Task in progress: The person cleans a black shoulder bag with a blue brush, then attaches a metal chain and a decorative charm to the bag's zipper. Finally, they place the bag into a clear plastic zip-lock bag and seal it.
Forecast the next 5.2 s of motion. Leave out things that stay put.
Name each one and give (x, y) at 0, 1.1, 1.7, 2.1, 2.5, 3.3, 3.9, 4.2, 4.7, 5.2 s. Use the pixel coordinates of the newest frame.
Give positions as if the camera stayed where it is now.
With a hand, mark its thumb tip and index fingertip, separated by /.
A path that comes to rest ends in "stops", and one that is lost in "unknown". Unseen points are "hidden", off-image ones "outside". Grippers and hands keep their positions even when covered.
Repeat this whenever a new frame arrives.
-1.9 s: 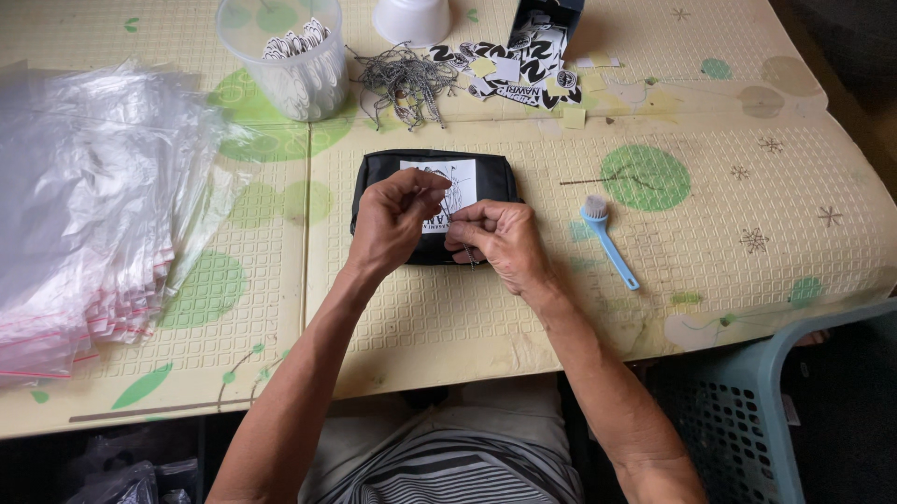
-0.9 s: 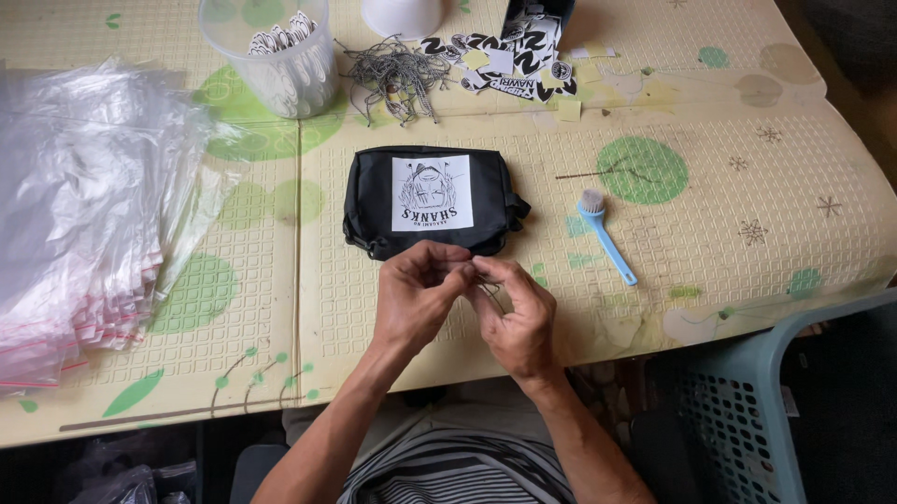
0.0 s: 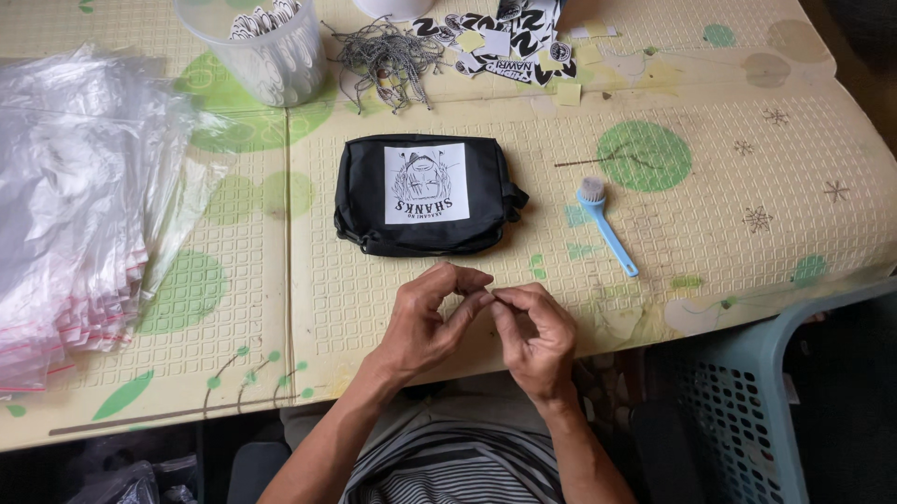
thin grey tag string: (491, 293) (482, 229) (489, 236) (496, 235) (501, 236) (493, 235) (485, 234) stops
left hand: (491, 295)/(490, 285) (465, 231)/(472, 224) (463, 222)/(468, 221) (473, 240)/(478, 238) (487, 247)/(482, 244) (479, 236)/(478, 236) (477, 232)/(477, 234) (478, 229)/(478, 232) (485, 236)/(474, 236) (473, 228)/(473, 228)
right hand: (493, 298)/(492, 296) (494, 234)/(495, 243) (497, 238)/(497, 251) (500, 240)/(503, 251) (507, 237)/(506, 246) (503, 235)/(503, 242) (493, 233)/(493, 243) (491, 232)/(491, 240) (492, 230)/(489, 236) (493, 229)/(491, 230)

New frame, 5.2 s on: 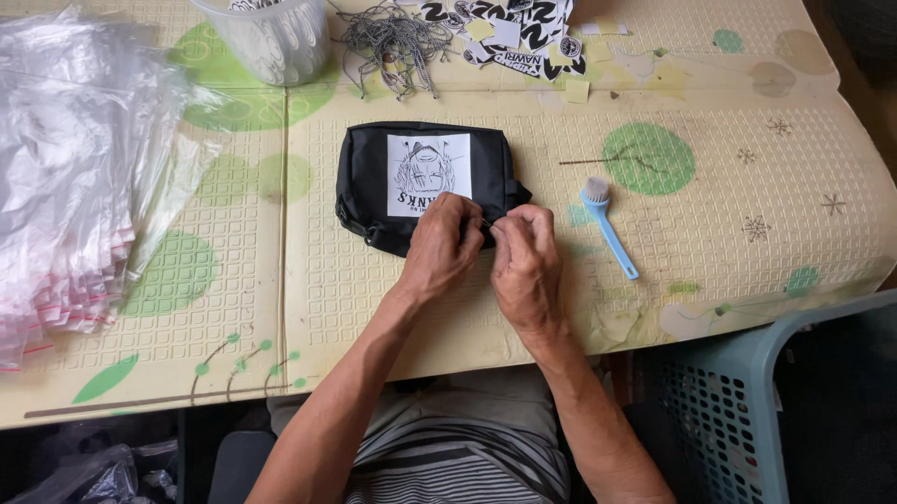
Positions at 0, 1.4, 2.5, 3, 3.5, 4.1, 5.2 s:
thin grey tag string: (489, 225) (495, 233) (475, 214) stops
left hand: (476, 224)/(476, 224) (473, 214)/(465, 200) (467, 207)/(457, 196) (467, 208)/(455, 192) (468, 207)/(471, 199) stops
right hand: (497, 226)/(495, 227) (482, 231)/(491, 224) (476, 215)/(476, 216) stops

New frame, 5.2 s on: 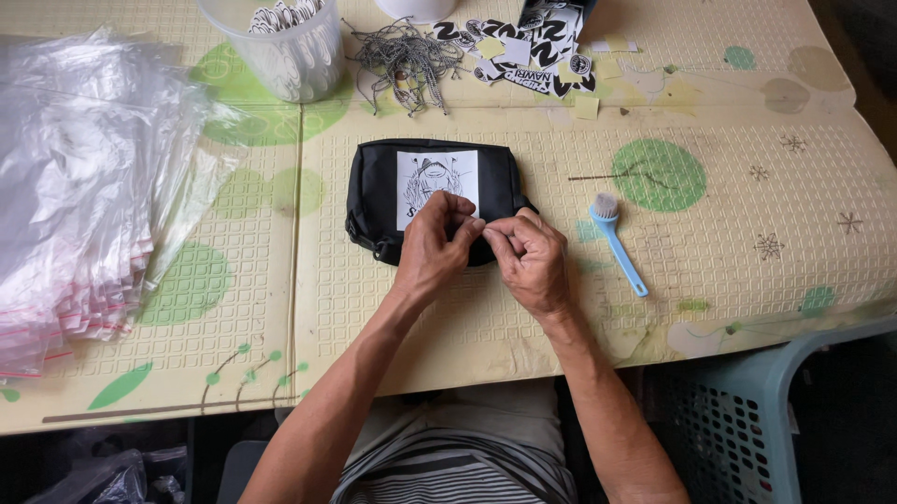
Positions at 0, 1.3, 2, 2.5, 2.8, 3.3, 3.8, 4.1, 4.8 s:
white and black die-cut charm tag: hidden hidden hidden hidden outside outside (463, 207) (466, 207) (475, 212)
left hand: (479, 223)/(472, 213) (450, 170)/(440, 156) (298, 2)/outside outside outside outside (466, 221)/(472, 208) (469, 226)/(466, 233) (485, 243)/(471, 223)

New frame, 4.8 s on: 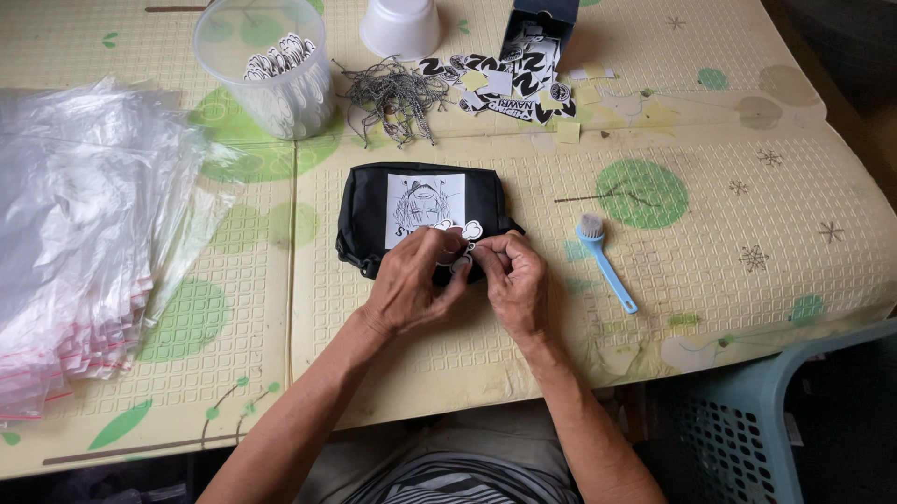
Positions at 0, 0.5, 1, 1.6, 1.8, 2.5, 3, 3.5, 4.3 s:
white and black die-cut charm tag: (461, 239) (462, 248) (466, 243) (470, 239) (468, 241) (472, 222) (474, 227) (473, 232) (472, 241)
left hand: (472, 268)/(458, 251) (458, 249)/(461, 222) (465, 254)/(464, 240) (469, 254)/(466, 246) (465, 256)/(461, 246) (465, 248)/(471, 245) (473, 254)/(473, 255) (459, 249)/(474, 241) (473, 261)/(473, 259)

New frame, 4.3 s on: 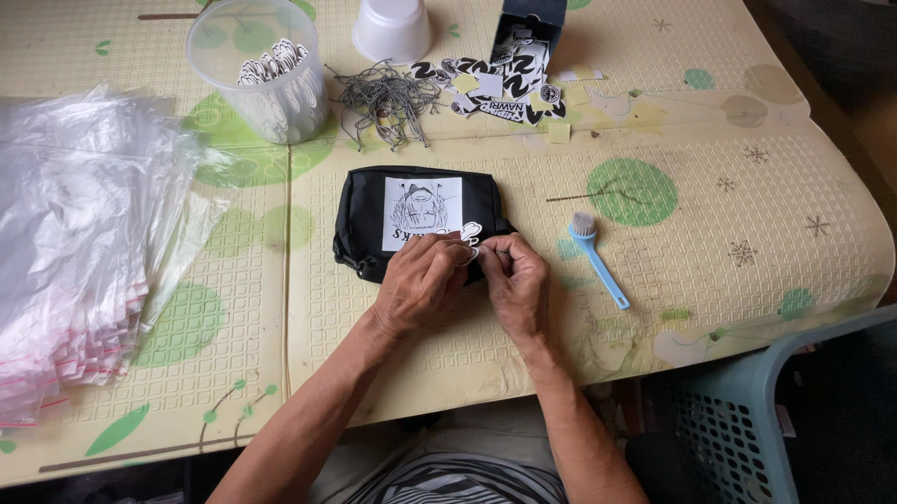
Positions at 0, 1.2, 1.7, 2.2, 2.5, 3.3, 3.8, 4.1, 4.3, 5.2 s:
thin grey tag string: (476, 248) (491, 252) (487, 259) (498, 275) (501, 277) (496, 279) (491, 281) (485, 279) (487, 274) (494, 268)
left hand: (467, 259)/(468, 257) (470, 254)/(475, 255) (478, 277)/(483, 254) (479, 279)/(488, 266) (482, 268)/(489, 263) (485, 263)/(483, 262) (485, 264)/(485, 262) (481, 268)/(486, 268) (481, 269)/(487, 270) (482, 271)/(487, 275)
right hand: (482, 250)/(480, 250) (499, 255)/(490, 250) (491, 259)/(485, 268) (505, 264)/(498, 272) (511, 279)/(512, 263) (507, 267)/(506, 266) (494, 273)/(501, 276) (490, 270)/(500, 277) (489, 272)/(496, 270) (499, 264)/(500, 262)

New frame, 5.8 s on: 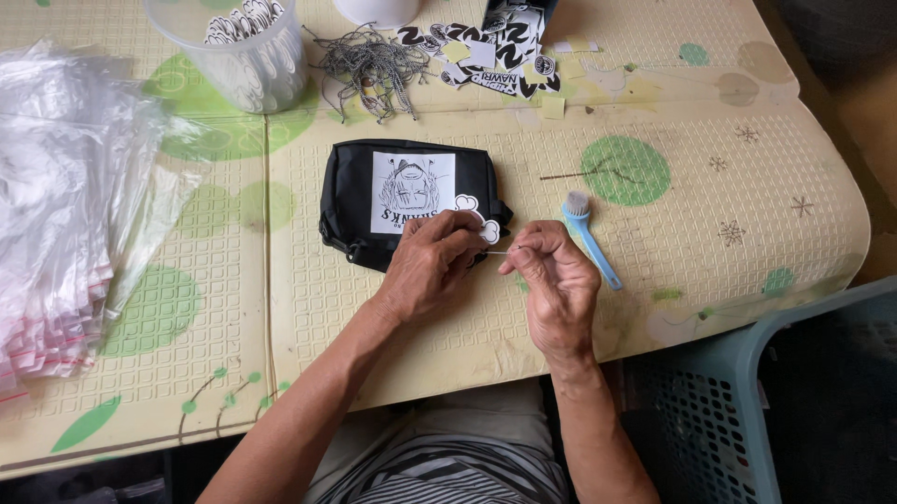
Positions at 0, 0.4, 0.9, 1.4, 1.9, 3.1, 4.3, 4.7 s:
thin grey tag string: (496, 253) (493, 253) (476, 265) (488, 262) (486, 262) (480, 260) hidden hidden
right hand: (517, 248)/(515, 252) (515, 243)/(509, 229) (484, 263)/(478, 268) (508, 274)/(503, 278) (509, 280)/(506, 285) (484, 266)/(480, 268) (497, 263)/(483, 272) (499, 259)/(485, 268)

